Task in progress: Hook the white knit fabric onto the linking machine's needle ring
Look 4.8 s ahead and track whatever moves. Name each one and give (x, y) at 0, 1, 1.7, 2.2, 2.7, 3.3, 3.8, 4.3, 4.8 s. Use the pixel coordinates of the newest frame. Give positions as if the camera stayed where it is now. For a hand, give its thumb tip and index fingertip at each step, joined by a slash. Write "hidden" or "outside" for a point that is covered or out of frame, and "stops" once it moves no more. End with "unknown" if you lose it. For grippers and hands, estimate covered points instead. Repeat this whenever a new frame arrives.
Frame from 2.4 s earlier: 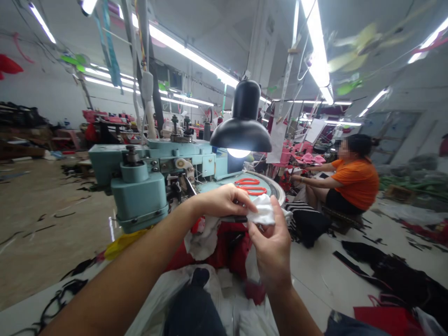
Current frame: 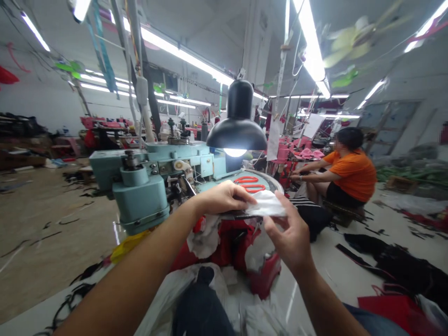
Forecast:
white knit fabric strip: (266, 204) (275, 206) (279, 209) (270, 209) (261, 208) (271, 209) (268, 207) (266, 209) (264, 210)
left hand: (249, 210)/(256, 206) (255, 213)/(248, 212) (258, 214)/(252, 213) unknown
right hand: (263, 216)/(274, 192) (272, 217)/(299, 188) (272, 221)/(299, 190) unknown

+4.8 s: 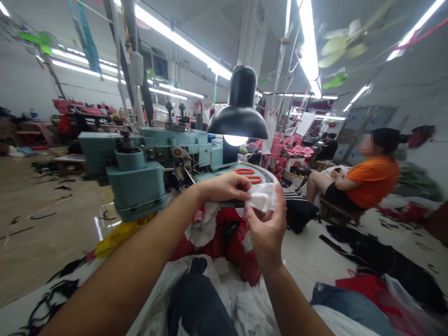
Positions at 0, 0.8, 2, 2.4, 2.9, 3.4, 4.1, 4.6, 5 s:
white knit fabric strip: (262, 197) (266, 195) (266, 195) (273, 196) (269, 188) (275, 192) (277, 192) (270, 190) (282, 192)
left hand: (251, 200)/(247, 199) (251, 200)/(247, 200) (251, 198)/(246, 198) (253, 199)/(248, 197) (254, 200)/(249, 199) (256, 198)/(247, 196) (261, 200)/(251, 199) (257, 197)/(252, 195) (264, 199)/(255, 198)
right hand: (248, 204)/(279, 185) (255, 203)/(280, 181) (260, 205)/(278, 181) (268, 208)/(294, 179) (266, 201)/(281, 173) (274, 201)/(298, 175) (276, 204)/(297, 174) (269, 201)/(286, 177) (281, 202)/(301, 175)

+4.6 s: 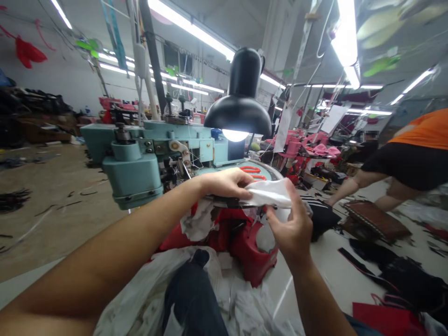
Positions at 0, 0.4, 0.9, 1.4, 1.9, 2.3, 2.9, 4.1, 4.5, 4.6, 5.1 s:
white knit fabric strip: (269, 194) (282, 198) (278, 194) (286, 195) (287, 195) (283, 188) (290, 193) (286, 188) (287, 192) (280, 189) (293, 195)
left hand: (253, 200)/(248, 197) (260, 204)/(251, 201) (258, 200)/(252, 199) (265, 202)/(257, 201) (265, 199)/(253, 198) (269, 198)/(260, 197) (272, 200)/(260, 198) (272, 197)/(271, 195) unknown
right hand: (267, 206)/(288, 181) (280, 210)/(310, 181) (278, 204)/(305, 181) (284, 205)/(314, 175) (288, 205)/(316, 181) (283, 197)/(305, 171) (292, 202)/(314, 178) (279, 199)/(286, 176) (294, 201)/(309, 177) (287, 198)/(292, 180) (300, 206)/(318, 180)

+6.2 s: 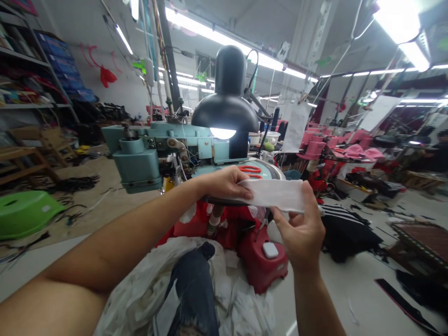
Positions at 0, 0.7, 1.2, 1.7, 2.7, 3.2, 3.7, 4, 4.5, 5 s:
white knit fabric strip: (274, 194) (284, 198) (277, 186) (289, 197) (281, 192) (287, 193) (287, 194) (280, 192) (285, 192) (285, 192)
left hand: (253, 200)/(249, 198) (261, 201)/(254, 201) (259, 195)/(260, 196) (265, 200)/(259, 199) (262, 196)/(257, 197) (264, 200)/(257, 198) unknown
right hand: (275, 206)/(308, 183) (284, 210)/(316, 183) (268, 201)/(292, 175) (288, 207)/(320, 185) (281, 202)/(300, 180) (286, 205)/(315, 177) (285, 204)/(313, 181) (279, 202)/(304, 180) (282, 202)/(314, 178) (283, 202)/(315, 179)

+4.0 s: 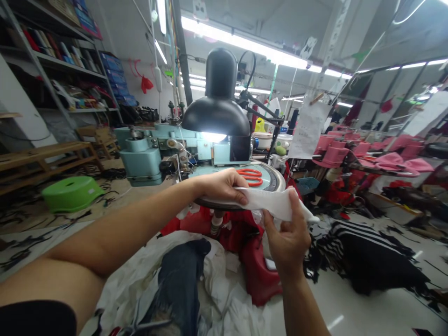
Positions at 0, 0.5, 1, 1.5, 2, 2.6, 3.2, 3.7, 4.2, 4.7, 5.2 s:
white knit fabric strip: (267, 203) (271, 203) (272, 203) (277, 196) (269, 193) (277, 203) (271, 196) (286, 202) (282, 200) (283, 191) (281, 187)
left hand: (246, 206)/(246, 204) (248, 207)/(246, 206) (247, 206)/(245, 204) (257, 203)/(253, 201) (257, 205)/(251, 202) (255, 206)/(248, 204) (255, 201)/(254, 199) (262, 207)/(254, 203) (262, 205)/(255, 202) (268, 199)/(259, 198) (270, 198)/(264, 197)
right hand: (266, 212)/(296, 193) (267, 214)/(306, 191) (269, 213)/(306, 192) (277, 206)/(305, 181) (263, 208)/(271, 184) (273, 215)/(308, 194) (270, 209)/(288, 188) (285, 215)/(314, 187) (283, 212)/(310, 188) (282, 201)/(307, 176) (278, 200)/(293, 177)

